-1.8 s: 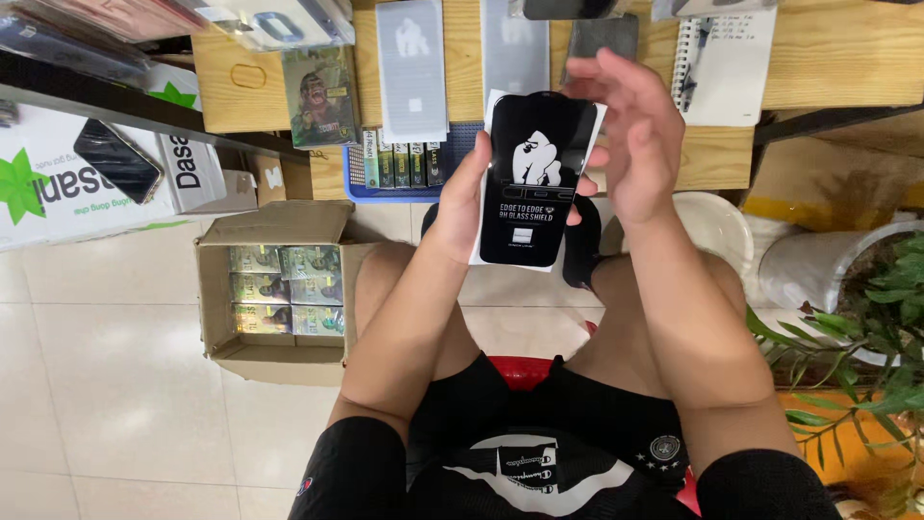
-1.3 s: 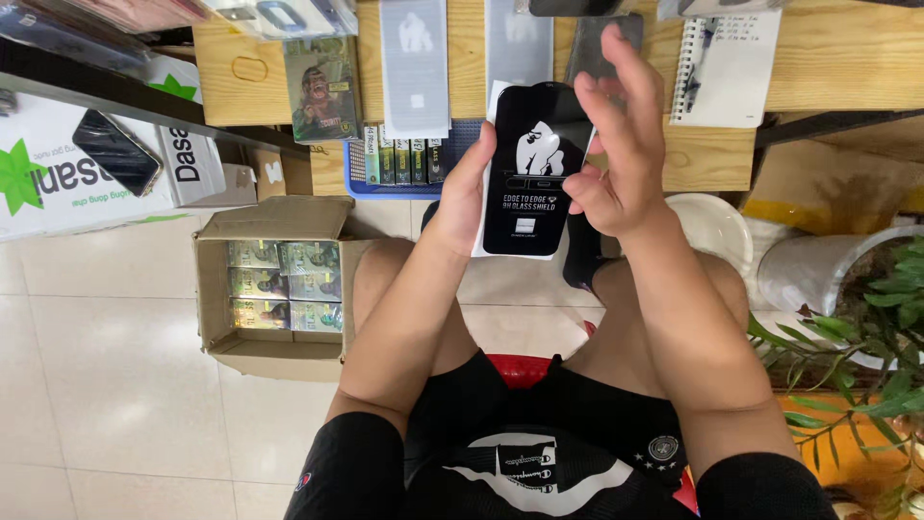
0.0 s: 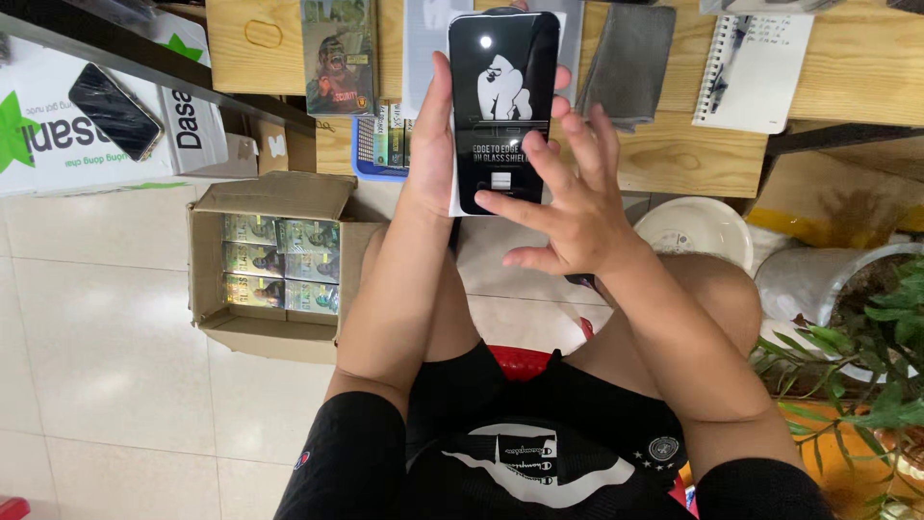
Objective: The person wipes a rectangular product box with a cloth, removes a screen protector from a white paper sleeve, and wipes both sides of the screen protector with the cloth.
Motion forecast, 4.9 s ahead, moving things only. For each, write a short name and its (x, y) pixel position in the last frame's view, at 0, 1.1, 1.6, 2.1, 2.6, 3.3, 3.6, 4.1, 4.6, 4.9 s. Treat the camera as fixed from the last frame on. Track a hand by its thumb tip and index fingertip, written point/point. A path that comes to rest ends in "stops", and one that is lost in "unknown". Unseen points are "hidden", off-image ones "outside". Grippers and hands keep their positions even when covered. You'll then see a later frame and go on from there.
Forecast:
black glass screen protector with gorilla print: (502, 114) (502, 111) (542, 146) (550, 152) (558, 149) (551, 156) (533, 144) (488, 100) (473, 93) (475, 89)
white paper sleeve: (500, 116) (495, 115) (525, 143) (531, 146) (536, 146) (538, 148) (529, 141) (475, 105) (466, 100) (469, 100)
left hand: (436, 58)/(558, 75) (449, 50)/(545, 55) (509, 83)/(573, 91) (522, 92)/(560, 87) (526, 99)/(560, 89) (509, 89)/(592, 109) (497, 78)/(572, 96) (441, 47)/(515, 40) (412, 44)/(494, 8) (405, 44)/(480, 7)
right hand: (509, 264)/(477, 196) (493, 275)/(457, 208) (550, 209)/(515, 122) (546, 195)/(528, 93) (558, 174)/(558, 74) (610, 173)/(615, 69) (599, 205)/(575, 107) (569, 249)/(529, 163) (559, 246)/(529, 170) (558, 227)/(547, 145)

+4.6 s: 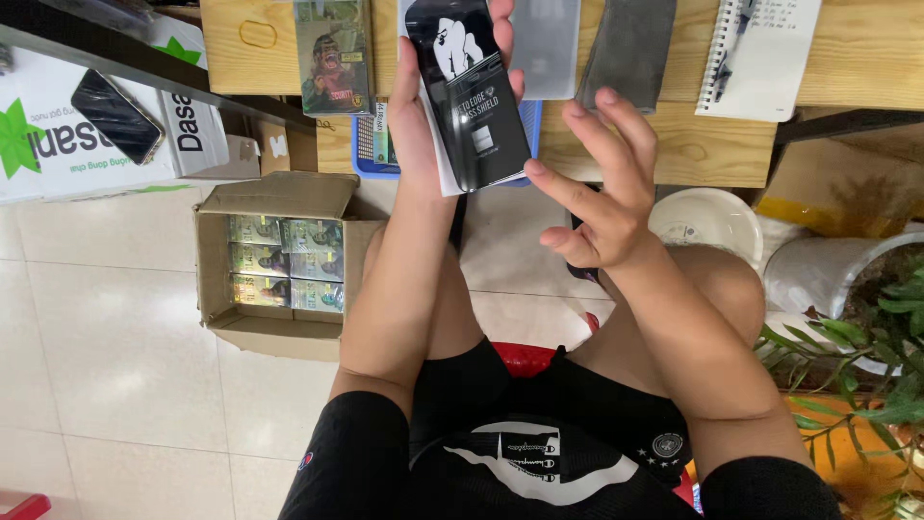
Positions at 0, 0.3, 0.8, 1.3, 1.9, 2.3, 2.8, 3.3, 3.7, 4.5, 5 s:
black glass screen protector with gorilla print: (469, 90) (470, 85) (488, 84) (492, 89) (485, 90) (508, 106) (564, 149) (585, 125) (633, 126) (636, 128) (631, 121)
white paper sleeve: (462, 97) (465, 97) (480, 103) (484, 103) (467, 109) (486, 115) (540, 148) (552, 117) (517, 97) (522, 108) (526, 108)
left hand: (406, 40)/(488, 2) (398, 41)/(473, 1) (411, 46)/(443, 3) (419, 48)/(448, 4) (418, 38)/outside (486, 44)/(493, 9) (558, 110)/(577, 50) (596, 176)/(556, 32) (563, 127)/(530, 19) (527, 93)/(535, 27) (522, 90)/(539, 28)
right hand: (556, 244)/(525, 167) (555, 225)/(543, 141) (526, 242)/(511, 163) (520, 251)/(496, 178) (551, 238)/(523, 161) (541, 241)/(499, 178) (603, 165)/(555, 97) (625, 133)/(600, 46) (704, 97)/(619, 34) (739, 72)/(629, 34) (737, 59)/(627, 25)

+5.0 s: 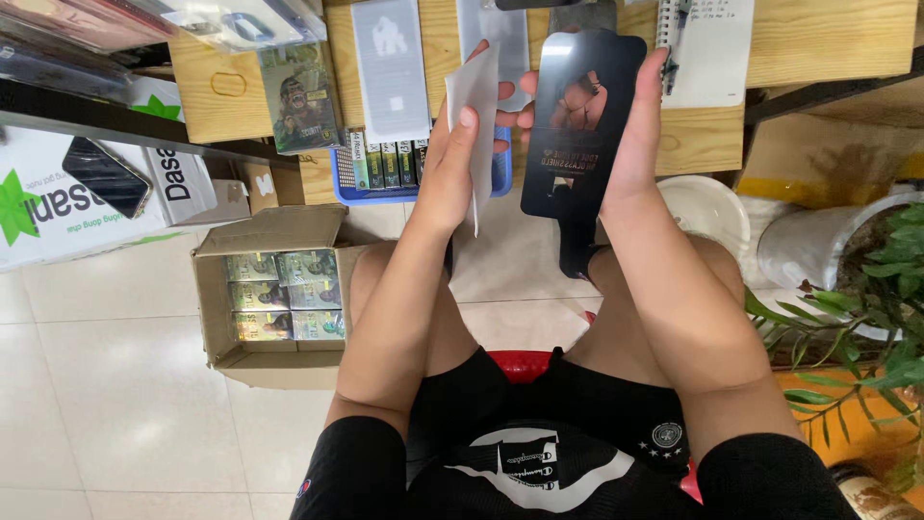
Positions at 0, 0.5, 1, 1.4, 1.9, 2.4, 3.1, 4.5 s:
black glass screen protector with gorilla print: (579, 127) (574, 140) (534, 103) (493, 138) (456, 149) (472, 158) (498, 182) (469, 142)
white paper sleeve: (476, 127) (477, 130) (511, 121) (467, 153) (452, 161) (460, 165) (485, 186) (458, 153)
gray cleaning cloth: (583, 20) (583, 20) (583, 20) (583, 20) (573, 70) (556, 134) (485, 142) (531, 146)
left hand: (465, 113)/(481, 52) (459, 114)/(481, 54) (527, 133)/(508, 63) (467, 111)/(486, 51) (402, 111)/(446, 42) (424, 116)/(479, 54) (482, 125)/(524, 90) (420, 98)/(473, 48)
right hand: (664, 60)/(562, 39) (652, 81)/(527, 96) (544, 107)/(548, 42) (566, 76)/(571, 46) (585, 94)/(604, 94) (595, 111)/(560, 81) (509, 165)/(486, 136) (549, 139)/(553, 88)

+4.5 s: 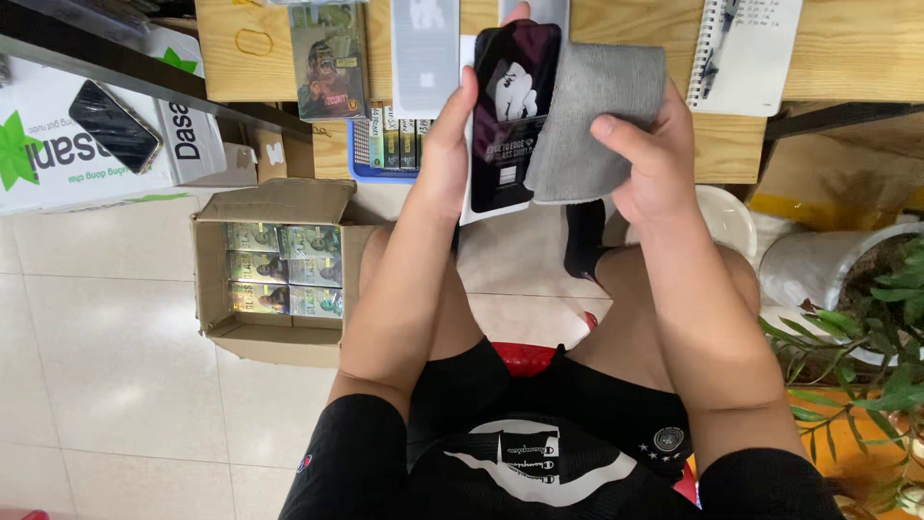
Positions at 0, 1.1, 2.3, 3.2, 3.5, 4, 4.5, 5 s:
black glass screen protector with gorilla print: (511, 120) (547, 154) (543, 154) (526, 140) (497, 109) (485, 115) (556, 156) (496, 117)
white paper sleeve: (498, 130) (533, 160) (529, 158) (512, 153) (481, 124) (474, 131) (541, 164) (487, 133)
gray cleaning cloth: (598, 121) (628, 90) (602, 103) (548, 125) (513, 168) (531, 223) (643, 101) (551, 169)
left hand: (469, 67)/(526, 21) (524, 105)/(568, 84) (524, 98)/(581, 95) (501, 86)/(556, 56) (448, 64)/(542, 58) (431, 63)/(514, 39) (531, 110)/(581, 89) (443, 76)/(524, 52)
right hand: (595, 124)/(602, 72) (608, 72)/(676, 57) (587, 88)/(604, 82) (527, 155)/(502, 137) (499, 197)/(470, 187) (522, 217)/(528, 197) (626, 75)/(659, 64) (531, 157)/(564, 145)

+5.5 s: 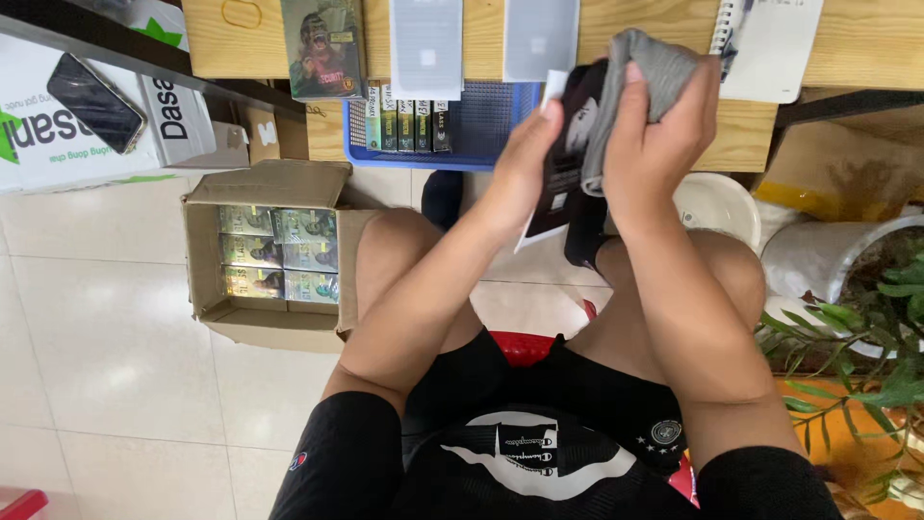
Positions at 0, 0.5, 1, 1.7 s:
black glass screen protector with gorilla print: (567, 150) (557, 164) (528, 129) (493, 108)
white paper sleeve: (552, 159) (540, 169) (510, 141) (481, 127)
gray cleaning cloth: (638, 92) (584, 130) (502, 186) (589, 148)
left hand: (554, 102)/(590, 74) (556, 107)/(605, 75) (484, 80)/(542, 33) (429, 49)/(527, 27)
right hand: (636, 67)/(658, 78) (587, 106)/(599, 93) (507, 171)/(502, 161) (581, 134)/(599, 134)

